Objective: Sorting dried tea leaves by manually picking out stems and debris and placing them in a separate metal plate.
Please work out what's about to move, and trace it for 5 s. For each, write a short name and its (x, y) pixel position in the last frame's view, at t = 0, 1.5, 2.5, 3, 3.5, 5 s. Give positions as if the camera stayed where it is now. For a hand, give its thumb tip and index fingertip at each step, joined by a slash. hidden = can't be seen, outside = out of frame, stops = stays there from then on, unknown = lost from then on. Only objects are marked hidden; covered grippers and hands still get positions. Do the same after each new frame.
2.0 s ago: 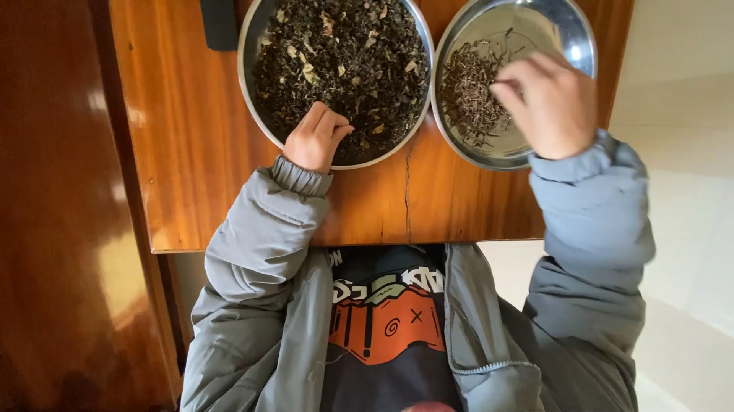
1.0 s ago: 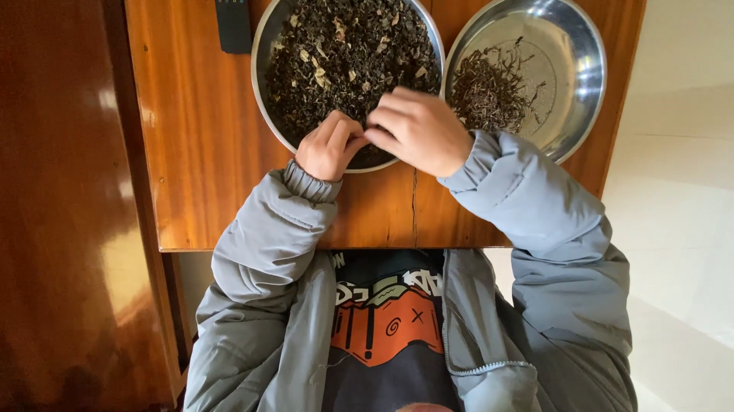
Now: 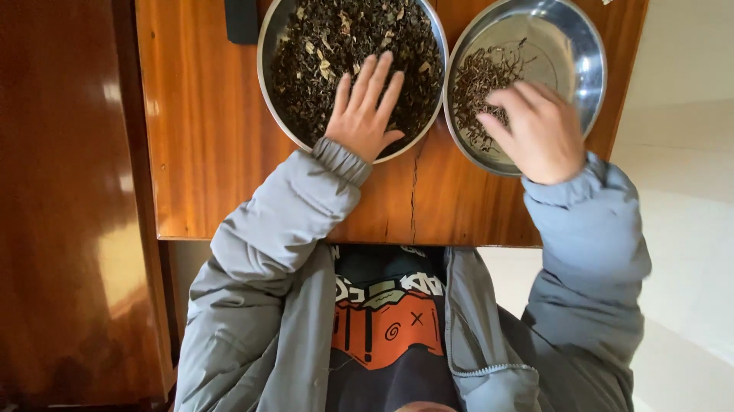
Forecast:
left hand: (408, 138)/(402, 70) (382, 115)/(366, 87) (339, 83)/(358, 59) (358, 93)/(349, 77) (359, 89)/(359, 73) (353, 79)/(354, 81)
right hand: (480, 111)/(492, 100) (380, 91)/(369, 62) (382, 87)/(383, 55) (381, 93)/(374, 62) (376, 78)/(377, 68) (385, 63)/(385, 54)

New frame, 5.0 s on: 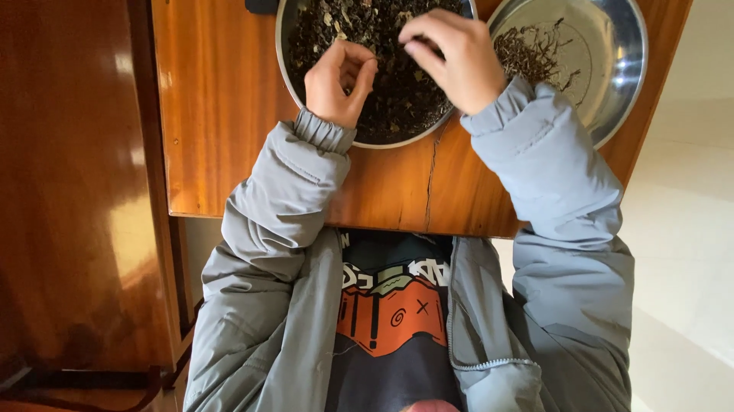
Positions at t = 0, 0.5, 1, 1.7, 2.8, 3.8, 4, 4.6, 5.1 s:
small dried tea stem: (374, 58) (370, 53) (374, 55) (386, 72) hidden hidden hidden hidden hidden
left hand: (371, 61)/(371, 62) (365, 55)/(365, 51) (368, 58)/(368, 57) (384, 72)/(382, 74) (486, 108)/(486, 111) (396, 140)/(388, 140) (398, 138)/(389, 141) (395, 76)/(383, 51) (388, 63)/(381, 40)
right hand: (405, 45)/(406, 35) (401, 86)/(410, 66) (399, 72)/(407, 69) (393, 72)/(395, 74) (520, 115)/(520, 113) (494, 156)/(505, 151) (495, 157)/(505, 153) (485, 158)/(499, 152) (482, 143)/(495, 140)

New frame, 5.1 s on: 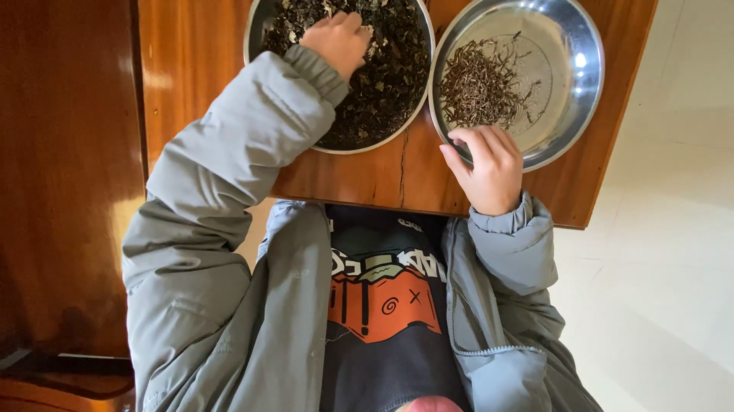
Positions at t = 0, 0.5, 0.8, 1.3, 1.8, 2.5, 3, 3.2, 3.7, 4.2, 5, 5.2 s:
left hand: (366, 60)/(358, 37) (376, 68)/(367, 41) (379, 51)/(380, 53) (365, 54)/(369, 52) (366, 80)/(358, 67) (368, 75)/(358, 67) (354, 122)/(360, 54) (362, 120)/(364, 65) (340, 40)/(355, 25) (354, 59)/(358, 70) (359, 66)/(356, 72) (357, 70)/(354, 79)

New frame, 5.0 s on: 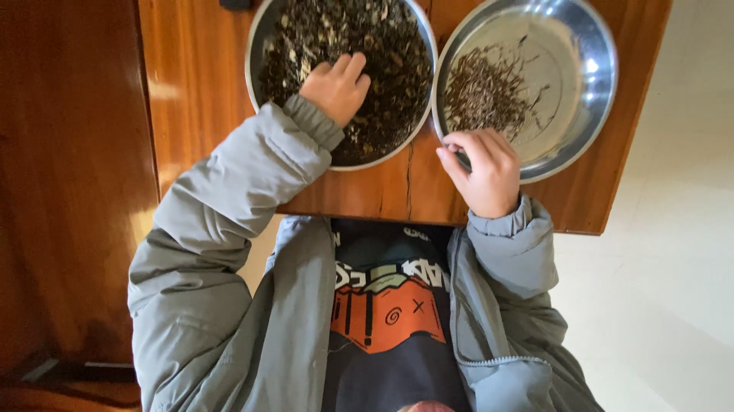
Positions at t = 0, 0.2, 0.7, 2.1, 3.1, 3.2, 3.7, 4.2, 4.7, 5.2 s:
left hand: (358, 76)/(356, 82) (357, 80)/(354, 89) (359, 100)/(351, 89) (342, 90)/(337, 85) (346, 73)/(348, 80) (345, 74)/(348, 83) (332, 75)/(336, 95) (362, 111)/(349, 85) (345, 80)/(342, 87) (337, 72)/(329, 69)
right hand: (441, 145)/(449, 142) (443, 148)/(448, 145) (431, 144)/(438, 138) (500, 130)/(505, 134) (467, 129)/(474, 134) (466, 129)/(472, 133) (461, 133)/(470, 134) (464, 137)/(473, 139) (470, 149)/(479, 151) (475, 163)/(481, 170)

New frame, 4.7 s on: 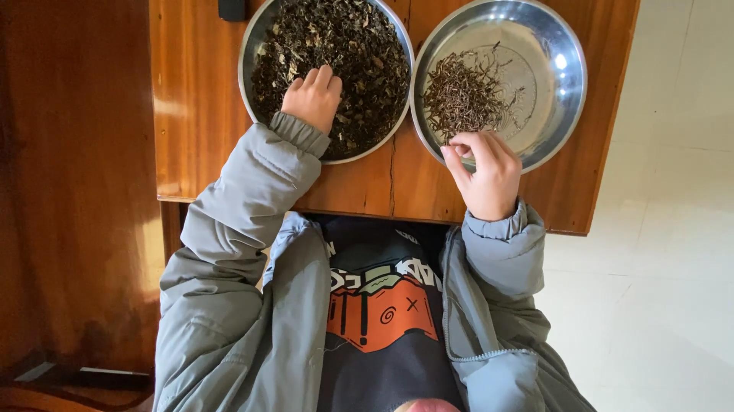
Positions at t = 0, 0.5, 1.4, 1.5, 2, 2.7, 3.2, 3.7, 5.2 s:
left hand: (334, 83)/(331, 90) (326, 76)/(319, 73) (327, 57)/(332, 64) (330, 58)/(331, 64) (328, 80)/(337, 80) (356, 112)/(356, 116) (357, 126)/(352, 122) (344, 120)/(334, 121) (318, 82)/(323, 62)
right hand: (447, 143)/(455, 144) (451, 156)/(456, 162) (449, 174)/(456, 177) (450, 175)/(457, 178) (440, 166)/(446, 168) (354, 120)/(357, 114) (354, 121)/(355, 123) (360, 112)/(351, 106) (393, 132)/(400, 134)

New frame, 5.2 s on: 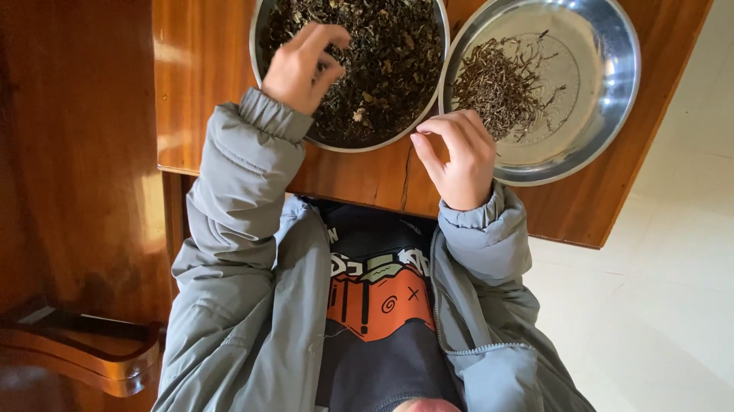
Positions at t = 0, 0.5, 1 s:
left hand: (338, 60)/(346, 38) (359, 109)/(365, 19) (355, 49)/(357, 26)

